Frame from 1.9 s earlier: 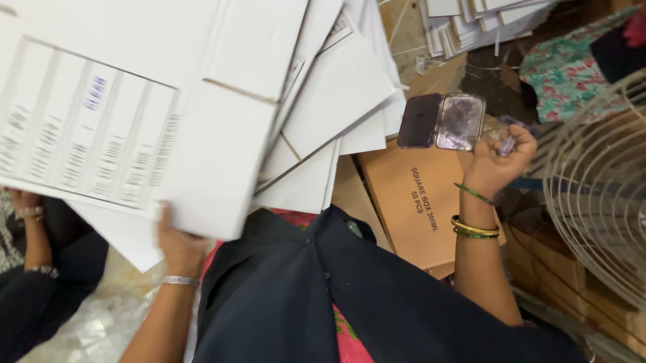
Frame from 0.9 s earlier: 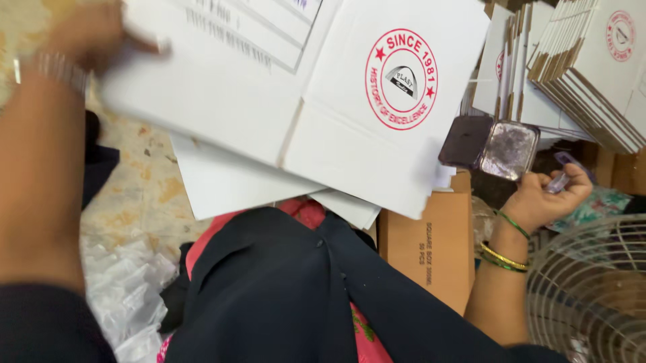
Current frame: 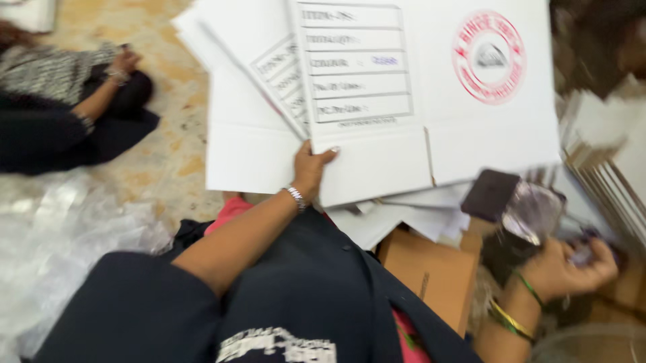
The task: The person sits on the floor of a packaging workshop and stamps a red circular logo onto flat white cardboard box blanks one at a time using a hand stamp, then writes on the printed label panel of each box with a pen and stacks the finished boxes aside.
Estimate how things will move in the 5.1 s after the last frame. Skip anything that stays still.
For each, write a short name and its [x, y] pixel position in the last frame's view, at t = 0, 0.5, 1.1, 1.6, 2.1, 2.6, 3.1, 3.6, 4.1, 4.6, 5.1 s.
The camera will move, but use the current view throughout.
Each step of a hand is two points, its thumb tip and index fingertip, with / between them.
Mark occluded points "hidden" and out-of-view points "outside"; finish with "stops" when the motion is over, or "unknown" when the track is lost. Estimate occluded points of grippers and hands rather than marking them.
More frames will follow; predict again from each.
open metal ink pad tin: [513, 205] [518, 167] [470, 157] [417, 114] [441, 81] [491, 97] [492, 90] [492, 90] [492, 90] [492, 90] [442, 110]
small purple hand stamp: [583, 250] [598, 204] [548, 186] [488, 132] [418, 117] [348, 76] [314, 38] [313, 66] [311, 68] [514, 84] [488, 126]
flat white box blank: [424, 71] [418, 54] [388, 95] [379, 106] [404, 85] [458, 93] [461, 89] [461, 89] [461, 89] [461, 89] [406, 99]
left hand: [332, 148]/[326, 140] [326, 132]/[313, 97] [247, 114]/[234, 109] [232, 138]/[230, 152] [307, 164]/[272, 126] [370, 172]/[345, 156] [371, 175]/[346, 162] [372, 180]/[348, 164] [374, 180]/[348, 166] [352, 171]/[332, 158] [285, 164]/[265, 162]
right hand: [551, 247]/[588, 244] [562, 206]/[602, 199] [511, 184]/[549, 180] [460, 139]/[490, 125] [427, 122]/[428, 112] [349, 82]/[355, 75] [325, 26]/[332, 31] [319, 60]/[324, 56] [312, 61]/[319, 54] [512, 84]/[512, 78] [459, 119]/[474, 119]

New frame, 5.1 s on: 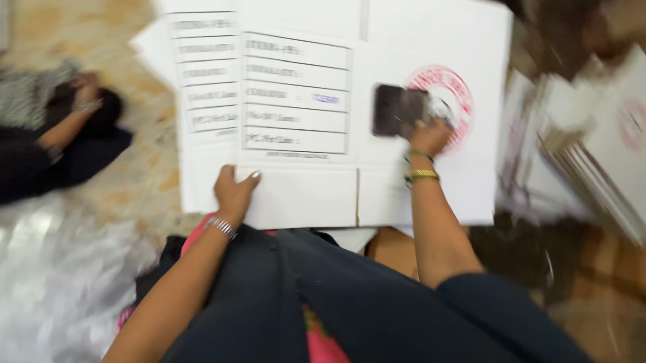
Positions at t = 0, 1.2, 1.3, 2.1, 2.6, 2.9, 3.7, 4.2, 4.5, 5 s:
open metal ink pad tin: [402, 111] [470, 141] [468, 145] [477, 110] [471, 114] [468, 119] [474, 167] [424, 169] [402, 159] [424, 154]
small purple hand stamp: [444, 123] hidden hidden [526, 121] [515, 120] [511, 129] [520, 190] [468, 191] [446, 179] [469, 170]
flat white box blank: [363, 106] [350, 89] [330, 93] [328, 80] [337, 96] [319, 95] [260, 40] [245, 19] [237, 10] outside
flat white box blank: [207, 86] [175, 28] [175, 31] [176, 49] [188, 77] [158, 63] [418, 111] [319, 133] [279, 124] [249, 35]
left hand: [259, 173]/[240, 173] [226, 142]/[199, 135] [211, 151]/[187, 143] [227, 142]/[193, 135] [241, 184]/[224, 169] [202, 183]/[197, 167] [149, 78]/[129, 66] [163, 75]/[176, 65] [148, 59]/[162, 55] [145, 10]/[151, 7]
right hand: [418, 118]/[432, 117] [510, 141]/[512, 141] [510, 148]/[513, 149] [517, 117]/[522, 117] [506, 115]/[506, 116] [498, 125]/[499, 124] [505, 187]/[507, 186] [458, 185]/[460, 187] [439, 174]/[439, 175] [457, 163]/[458, 162]

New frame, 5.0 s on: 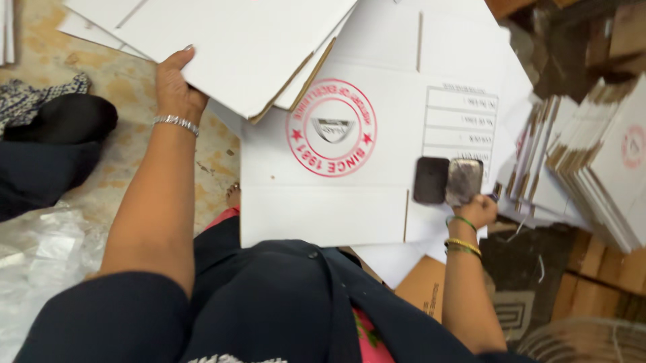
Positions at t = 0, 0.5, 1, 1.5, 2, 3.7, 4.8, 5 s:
open metal ink pad tin: [448, 182] [450, 188] [441, 194] [442, 191] [448, 175] [499, 226] [425, 154] [425, 154]
small purple hand stamp: [492, 199] [502, 204] [495, 208] [495, 208] hidden [539, 251] hidden hidden
flat white box blank: [217, 35] [190, 8] outside [124, 83] stops
flat white box blank: [303, 81] [212, 16] outside [132, 50] [132, 50] hidden hidden hidden
flat white box blank: [399, 131] [399, 131] [399, 131] [399, 131] [392, 143] [343, 120] [355, 124] [356, 125]
left hand: [193, 48]/[196, 42] [159, 27]/[164, 25] outside [186, 6]/[181, 3] [250, 208]/[246, 200] [273, 52]/outside [246, 196]/[220, 182] [252, 197]/[228, 178]
right hand: [479, 191]/[481, 190] [488, 203]/[487, 204] [481, 208]/[482, 209] [479, 207]/[480, 208] [475, 197]/[486, 194] [526, 244]/[527, 245] [411, 146]/[414, 143] [412, 147]/[417, 144]

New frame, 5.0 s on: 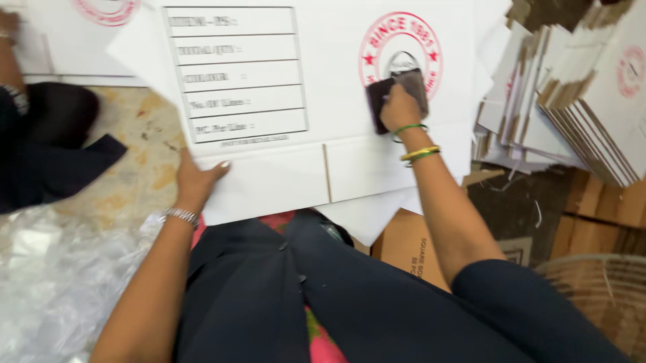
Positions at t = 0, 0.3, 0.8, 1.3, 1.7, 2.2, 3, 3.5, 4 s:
open metal ink pad tin: [397, 97] [397, 97] [397, 97] [397, 97] [397, 97] [411, 95] [423, 119] [397, 120] [397, 128]
small purple hand stamp: hidden [323, 76] [283, 83] [283, 72] [452, 103] [456, 96] [468, 142] [444, 142] [442, 153]
flat white box blank: [323, 76] [324, 76] [324, 76] [324, 76] [314, 76] [311, 58] outside outside outside
left hand: [227, 164]/[200, 147] [235, 168]/[213, 153] [240, 184]/[224, 174] [234, 208]/[229, 205] [223, 213]/[220, 207] [156, 177]/[156, 168] [128, 26]/[116, 9] outside outside
right hand: [389, 98]/[394, 93] [333, 82]/[335, 73] [292, 83]/[291, 80] [300, 66]/[294, 60] [444, 99]/[446, 95] [445, 93]/[446, 95] [458, 138]/[453, 138] [431, 143]/[428, 143] [431, 153]/[429, 153]

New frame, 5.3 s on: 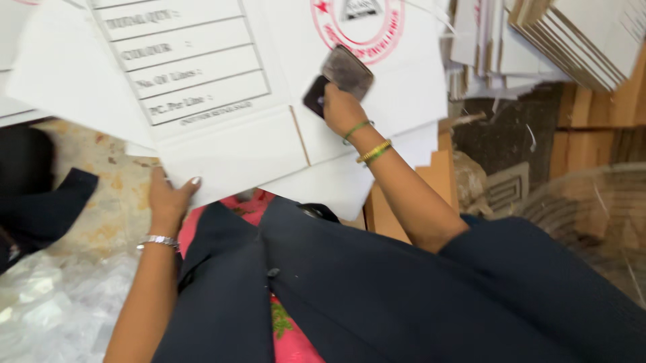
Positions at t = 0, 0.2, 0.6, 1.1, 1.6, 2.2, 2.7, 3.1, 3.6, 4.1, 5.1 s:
open metal ink pad tin: [338, 81] [338, 81] [338, 81] [338, 81] [338, 81] [356, 76] [412, 63] [400, 66] [371, 74] [363, 74] [337, 98]
small purple hand stamp: [323, 100] [328, 96] [247, 38] [234, 44] outside [395, 50] [457, 55] [445, 63] [417, 70] [412, 66] [390, 92]
flat white box blank: [278, 45] [277, 32] [279, 29] [279, 29] [279, 29] [275, 28] [177, 21] outside outside outside [2, 36]
flat white box blank: [338, 187] [338, 187] [338, 187] [338, 187] [338, 187] [338, 187] [338, 187] [338, 187] [338, 187] [338, 187] [242, 25]
left hand: [200, 179]/[175, 168] [210, 169]/[184, 157] [223, 167]/[193, 155] [230, 176]/[205, 171] [221, 194]/[214, 188] [169, 176]/[169, 166] [133, 106]/[118, 102] [91, 86]/[76, 75] [22, 36]/[23, 32] outside [103, 63]/[63, 53]
right hand: [329, 99]/[332, 97] [335, 94]/[338, 93] [256, 37]/[258, 32] [244, 43]/[242, 37] outside [393, 49]/[395, 49] [448, 61]/[448, 60] [436, 68]/[434, 68] [410, 74]/[408, 78] [407, 73]/[406, 74] [383, 95]/[385, 96]

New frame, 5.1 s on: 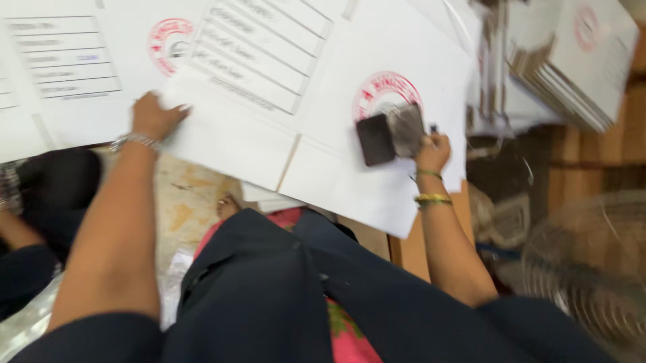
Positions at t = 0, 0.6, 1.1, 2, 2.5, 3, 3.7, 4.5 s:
open metal ink pad tin: [391, 135] [392, 115] [392, 115] [392, 115] [392, 115] [413, 110] [435, 125] [413, 144]
small purple hand stamp: [433, 131] [383, 133] [377, 129] [300, 112] [424, 74] [442, 94] [472, 135] [450, 162]
flat white box blank: [328, 76] [340, 112] [344, 104] [344, 104] [344, 104] [343, 91] [242, 109] [60, 68]
left hand: [204, 102]/[169, 93] [238, 205]/[211, 206] [254, 202]/[227, 203] [263, 224]/[247, 222] [250, 222]/[233, 219] [228, 202]/[216, 207] [183, 210]/[176, 200] [19, 68]/[43, 69]
right hand: [427, 133]/[429, 134] [394, 131]/[396, 125] [384, 123]/[385, 121] [306, 112]/[306, 106] [408, 82]/[409, 72] [432, 96]/[437, 95] [457, 136]/[463, 130] [439, 161]/[445, 159]

